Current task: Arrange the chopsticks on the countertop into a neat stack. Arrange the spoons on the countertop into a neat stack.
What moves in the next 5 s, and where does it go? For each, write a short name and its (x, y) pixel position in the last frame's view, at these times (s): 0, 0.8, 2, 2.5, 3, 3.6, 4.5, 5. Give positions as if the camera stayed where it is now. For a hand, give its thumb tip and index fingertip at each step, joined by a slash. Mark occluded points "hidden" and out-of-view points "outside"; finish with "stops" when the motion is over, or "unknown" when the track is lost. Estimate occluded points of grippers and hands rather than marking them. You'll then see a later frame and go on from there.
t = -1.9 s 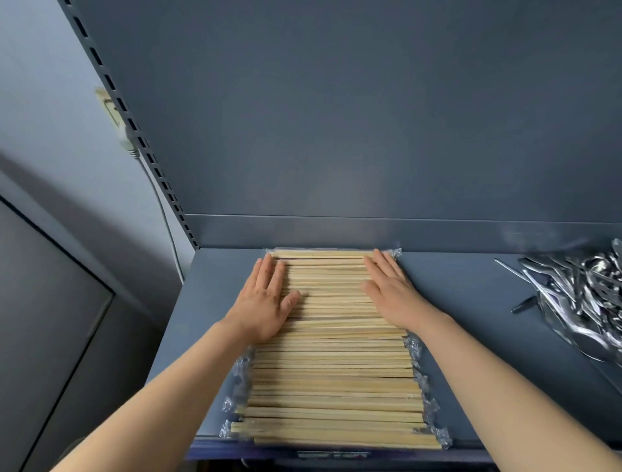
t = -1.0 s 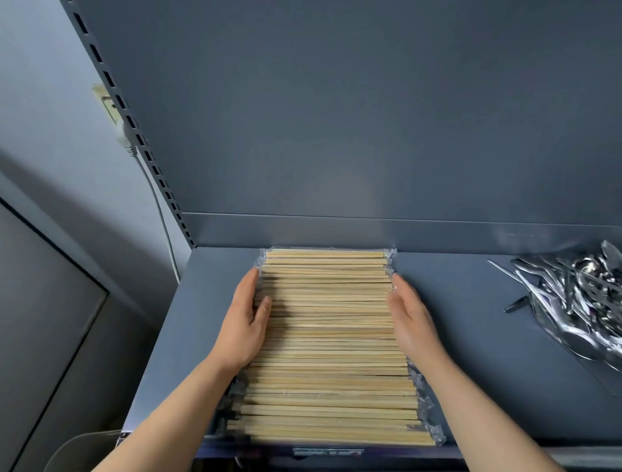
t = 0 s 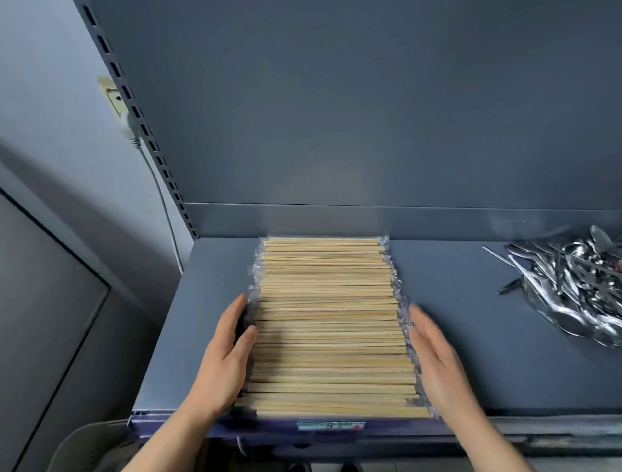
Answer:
wrapped wooden chopsticks: (328, 324) (327, 325) (315, 307) stops
stack of metal spoons: hidden hidden (542, 267) (582, 230) outside (590, 323) (502, 326) (502, 328)
metal spoon: hidden hidden (596, 269) outside outside outside hidden hidden
metal spoon: hidden hidden hidden hidden hidden hidden (553, 317) (527, 315)
left hand: (252, 328)/(247, 295) (263, 338)/(256, 302) (558, 281)/(545, 275) (570, 260)/(575, 271) outside (585, 295)/(594, 281) (491, 291)/(501, 293) (505, 294)/(505, 292)
right hand: (408, 331)/(407, 303) (391, 339)/(397, 305) (604, 272)/(597, 269) outside outside/(621, 235) outside (582, 345)/(619, 366) (606, 323)/outside

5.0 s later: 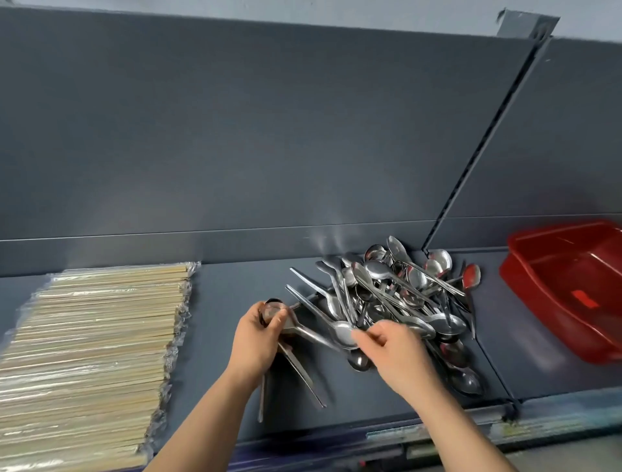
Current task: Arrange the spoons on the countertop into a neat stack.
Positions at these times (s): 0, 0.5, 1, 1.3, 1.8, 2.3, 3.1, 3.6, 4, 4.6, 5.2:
stack of metal spoons: (276, 348) (271, 329) (338, 336) (321, 327) (326, 322) (324, 302) (344, 303) (376, 300) (416, 303) (446, 319) (422, 306)
pair of metal spoons: (328, 319) (352, 323) (347, 319) hidden hidden hidden hidden hidden hidden hidden hidden
metal spoon: hidden hidden hidden (374, 289) (379, 301) (350, 287) hidden hidden hidden hidden hidden
metal spoon: hidden hidden hidden hidden hidden (395, 281) (363, 285) hidden hidden hidden hidden
left hand: (283, 312)/(285, 310) (269, 280)/(279, 291) (368, 305)/(361, 304) (327, 298)/(330, 287) (329, 280)/(330, 280) (327, 269)/(333, 264) (340, 266)/(344, 262) (376, 252)/(371, 263) (408, 260)/(414, 262) (446, 264)/(437, 268) (410, 254)/(410, 260)
right hand: (349, 334)/(372, 357) (390, 306)/(386, 318) (374, 278)/(372, 281) (376, 297)/(393, 300) (380, 299)/(397, 297) (383, 247)/(386, 264) (410, 282)/(438, 299) (427, 282)/(426, 280) (459, 290)/(455, 297) (491, 303)/(507, 310) (458, 277)/(453, 267)

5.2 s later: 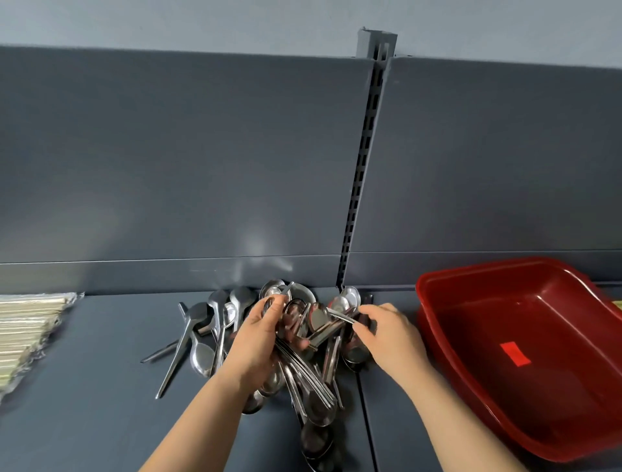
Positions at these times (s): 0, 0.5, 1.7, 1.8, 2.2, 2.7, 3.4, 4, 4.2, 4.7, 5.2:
stack of metal spoons: (294, 358) (300, 345) (317, 354) (316, 361) (295, 379) (273, 368) (238, 376) (235, 375) (234, 375) (253, 370) (245, 359)
metal spoon: (335, 313) (327, 296) (341, 344) (342, 359) (314, 371) hidden hidden hidden hidden hidden hidden
pair of metal spoons: hidden hidden hidden hidden hidden hidden (323, 340) (322, 339) (328, 337) (363, 295) (281, 313)
left hand: (288, 295)/(293, 302) (301, 290)/(299, 292) (328, 297)/(331, 290) (324, 301)/(332, 299) (304, 322)/(310, 310) (260, 323)/(264, 309) (249, 306)/(257, 309) (252, 308)/(261, 312) (250, 308)/(260, 312) (273, 310)/(272, 308) (251, 311)/(254, 298)
right hand: (355, 322)/(355, 309) (364, 311)/(355, 307) (332, 303)/(333, 300) (319, 305)/(330, 304) (302, 308)/(296, 313) (300, 363)/(297, 364) (348, 317)/(352, 317) (339, 322)/(340, 326) (350, 316)/(349, 314) (393, 275)/(388, 279) (324, 311)/(322, 309)

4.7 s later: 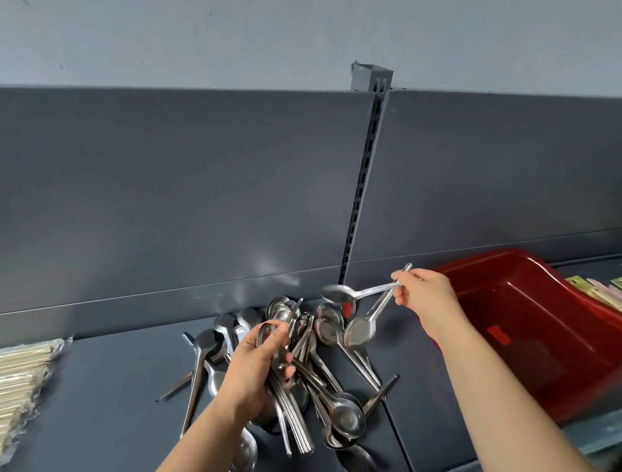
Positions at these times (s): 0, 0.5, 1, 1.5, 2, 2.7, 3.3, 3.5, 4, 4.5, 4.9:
stack of metal spoons: (282, 389) (271, 380) (240, 384) (247, 397) (280, 381) (282, 377) (298, 380) (299, 381) (289, 390) (296, 391) (284, 406)
pair of metal spoons: (369, 302) (298, 329) (275, 347) (264, 386) hidden hidden hidden hidden hidden hidden hidden
few metal spoons: (348, 350) (348, 350) (348, 350) (335, 343) (351, 322) (346, 315) (328, 322) (323, 334) (304, 366) (309, 370) hidden
left hand: (292, 327)/(289, 326) (269, 331)/(270, 318) (235, 317)/(242, 324) (240, 319)/(254, 330) (261, 310)/(272, 322) (263, 308)/(274, 321) (295, 318)/(296, 323) (291, 315)/(299, 318) (277, 319)/(287, 329) (279, 323)/(284, 331) (263, 337)/(270, 351)
right hand: (395, 280)/(391, 283) (339, 322)/(338, 320) (310, 365)/(299, 360) (352, 361)/(360, 360) (360, 339)/(372, 353) (340, 330)/(359, 336) (345, 347)/(342, 359) (334, 354)/(326, 374) (320, 376)/(301, 360) (323, 379)/(304, 359) (351, 408)/(368, 404)

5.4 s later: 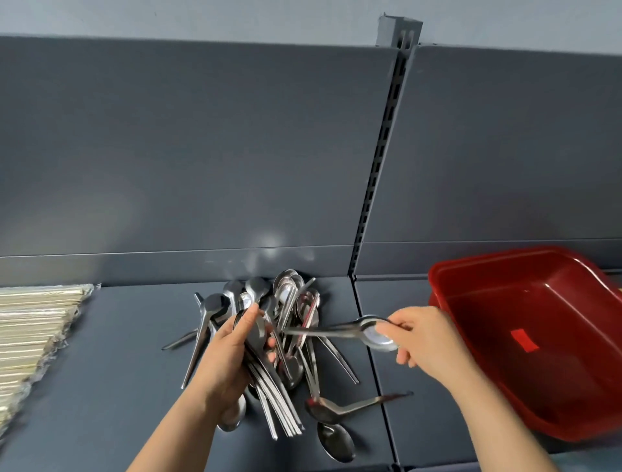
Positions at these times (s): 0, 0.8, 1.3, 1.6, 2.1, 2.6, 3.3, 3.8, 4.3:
stack of metal spoons: (267, 380) (294, 378) (285, 396) (277, 394) (272, 391) (292, 368) (270, 380) (244, 401) (251, 429)
nested metal spoons: (355, 332) (298, 360) hidden hidden hidden hidden hidden hidden hidden
metal spoon: (350, 407) (350, 407) (346, 400) (347, 326) (336, 320) (306, 327) (282, 360) hidden hidden
metal spoon: (332, 436) (332, 436) (332, 436) (332, 436) (332, 436) (332, 436) (332, 436) (310, 433) (292, 401)
left hand: (262, 306)/(270, 320) (320, 340)/(324, 321) (292, 348)/(303, 335) (283, 336)/(278, 329) (271, 336)/(268, 332) (279, 308)/(285, 322) (261, 323)/(267, 319) (232, 354)/(235, 336) (234, 367)/(238, 367)
right hand: (380, 325)/(387, 340) (319, 323)/(320, 318) (363, 399)/(358, 395) (362, 347)/(360, 350) (355, 336)/(358, 346) (331, 350)/(326, 362) (283, 379)/(276, 367) (325, 392)/(309, 372) (316, 372)/(297, 368)

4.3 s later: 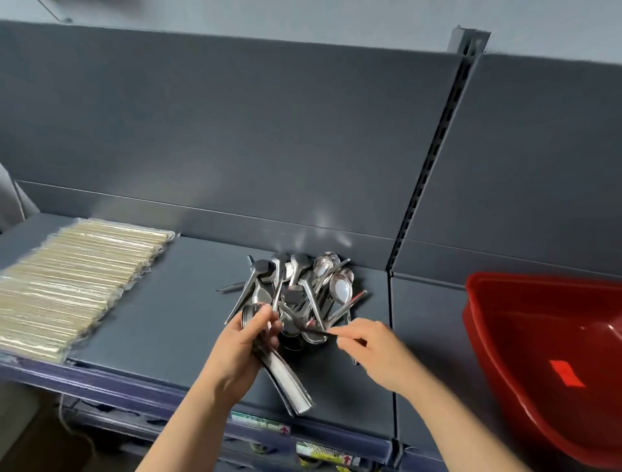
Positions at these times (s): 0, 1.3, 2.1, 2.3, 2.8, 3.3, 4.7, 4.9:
stack of metal spoons: (274, 362) (252, 348) (275, 338) (276, 338) (264, 332) (264, 322) (275, 318) (276, 312)
metal spoon: hidden (327, 313) (296, 305) (293, 319) hidden hidden hidden hidden
metal spoon: hidden hidden (354, 306) (354, 306) (345, 317) (331, 302) hidden hidden
left hand: (271, 308)/(273, 312) (258, 287)/(267, 289) (271, 280)/(282, 287) (274, 281)/(282, 288) (261, 282)/(270, 274) (263, 273)/(270, 266) (287, 277)/(290, 262) (291, 270)/(291, 256)
right hand: (338, 337)/(321, 330) (354, 311)/(340, 305) (324, 330)/(304, 335) (315, 333)/(289, 329) (336, 310)/(357, 309) (329, 294)/(335, 297) (278, 323)/(274, 303) (277, 327)/(281, 309)

